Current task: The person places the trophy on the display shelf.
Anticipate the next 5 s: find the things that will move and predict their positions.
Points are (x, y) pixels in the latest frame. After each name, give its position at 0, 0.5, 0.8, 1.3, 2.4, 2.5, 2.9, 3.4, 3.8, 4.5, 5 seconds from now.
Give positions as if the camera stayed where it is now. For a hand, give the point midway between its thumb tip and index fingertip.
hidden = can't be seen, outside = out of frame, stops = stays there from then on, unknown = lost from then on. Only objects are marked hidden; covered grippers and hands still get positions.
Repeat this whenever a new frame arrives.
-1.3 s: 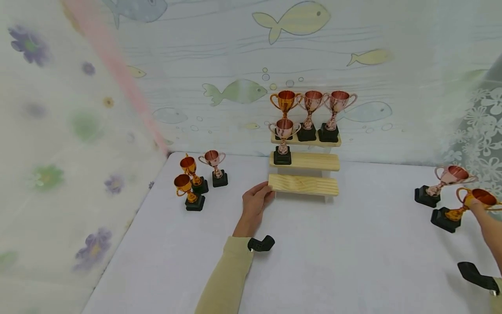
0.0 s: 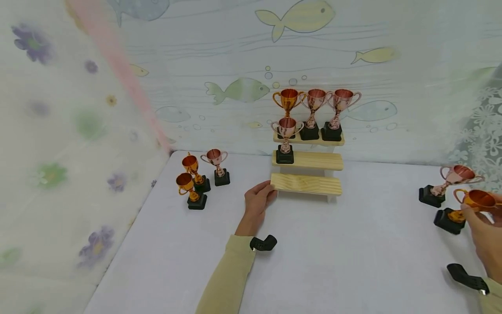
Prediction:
gold trophy with black base: (468, 209) (458, 208) (454, 206) (434, 200) (347, 154) (340, 146) (323, 137) (313, 140) stops
right hand: (478, 199) (468, 194) (464, 193) (439, 187) (350, 142) (341, 135) (324, 125) (311, 127) (310, 127) (337, 148) (388, 157)

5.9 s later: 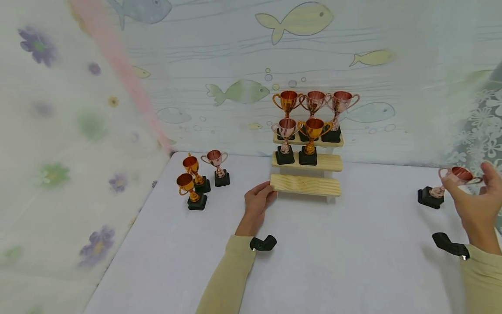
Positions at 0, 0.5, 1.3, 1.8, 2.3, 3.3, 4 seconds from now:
rose-pink trophy with black base: (445, 186) (446, 187) (431, 187) (396, 177) (363, 156) (337, 143) (337, 144)
right hand: (464, 170) (458, 178) (434, 176) (399, 168) (366, 145) (337, 131) (347, 133)

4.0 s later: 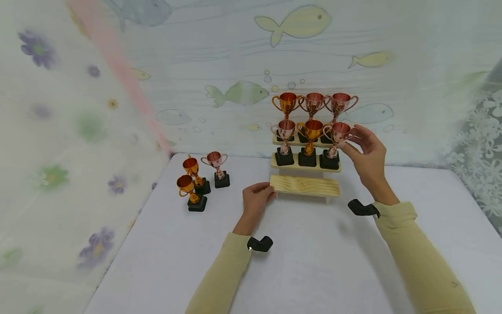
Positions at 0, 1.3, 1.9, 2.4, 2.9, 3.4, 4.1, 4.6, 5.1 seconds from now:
gold trophy with black base: (191, 193) (191, 193) (191, 193) (194, 195) (214, 200) (257, 202) (302, 187) (324, 177) (331, 173)
left hand: (270, 186) (181, 186) (186, 184) (188, 186) (209, 190) (252, 192) (300, 178) (324, 167) (332, 163)
right hand: (345, 134) (334, 190) stops

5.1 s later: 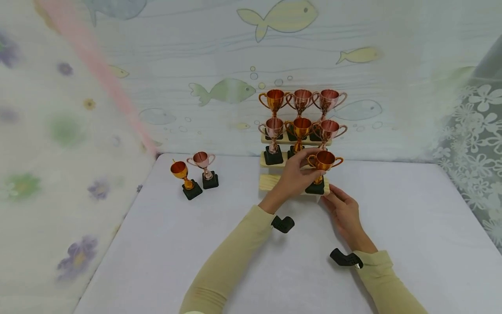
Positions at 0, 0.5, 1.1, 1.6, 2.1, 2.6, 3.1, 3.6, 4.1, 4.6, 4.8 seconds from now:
gold trophy with black base: (185, 179) (185, 179) (185, 179) (185, 179) (185, 179) (185, 179) (184, 180) (183, 184) (188, 193) (206, 197) (218, 198)
left hand: (321, 162) (319, 160) (321, 161) (307, 171) (255, 208) (165, 189) (175, 168) (178, 174) (184, 181) (203, 184) (215, 185)

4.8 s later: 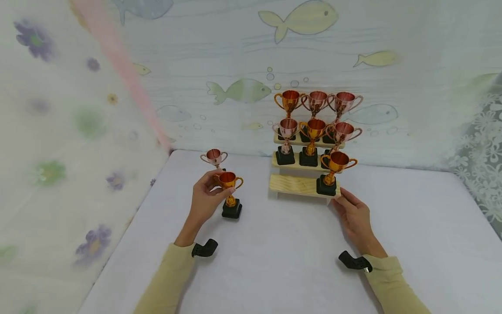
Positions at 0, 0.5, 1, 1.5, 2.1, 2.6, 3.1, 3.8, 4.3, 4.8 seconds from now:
gold trophy with black base: (230, 194) (258, 198) (282, 187) (302, 175) (308, 172) stops
left hand: (227, 182) (257, 185) (283, 174) (305, 164) (310, 162) (312, 160) (305, 162) (214, 173) (208, 156) (216, 157)

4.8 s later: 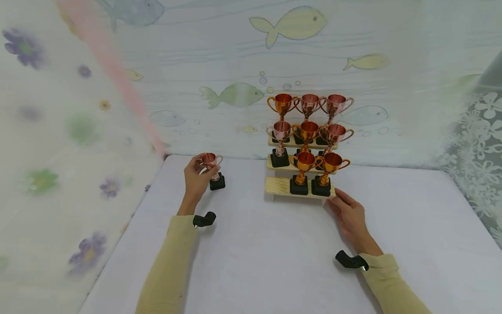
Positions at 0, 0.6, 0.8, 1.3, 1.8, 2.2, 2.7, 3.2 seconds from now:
rose-pink trophy with black base: (213, 170) (213, 173) (218, 177) (237, 181) (266, 176) (278, 173) stops
left hand: (212, 161) (211, 163) (215, 165) (236, 170) (267, 166) (280, 163) stops

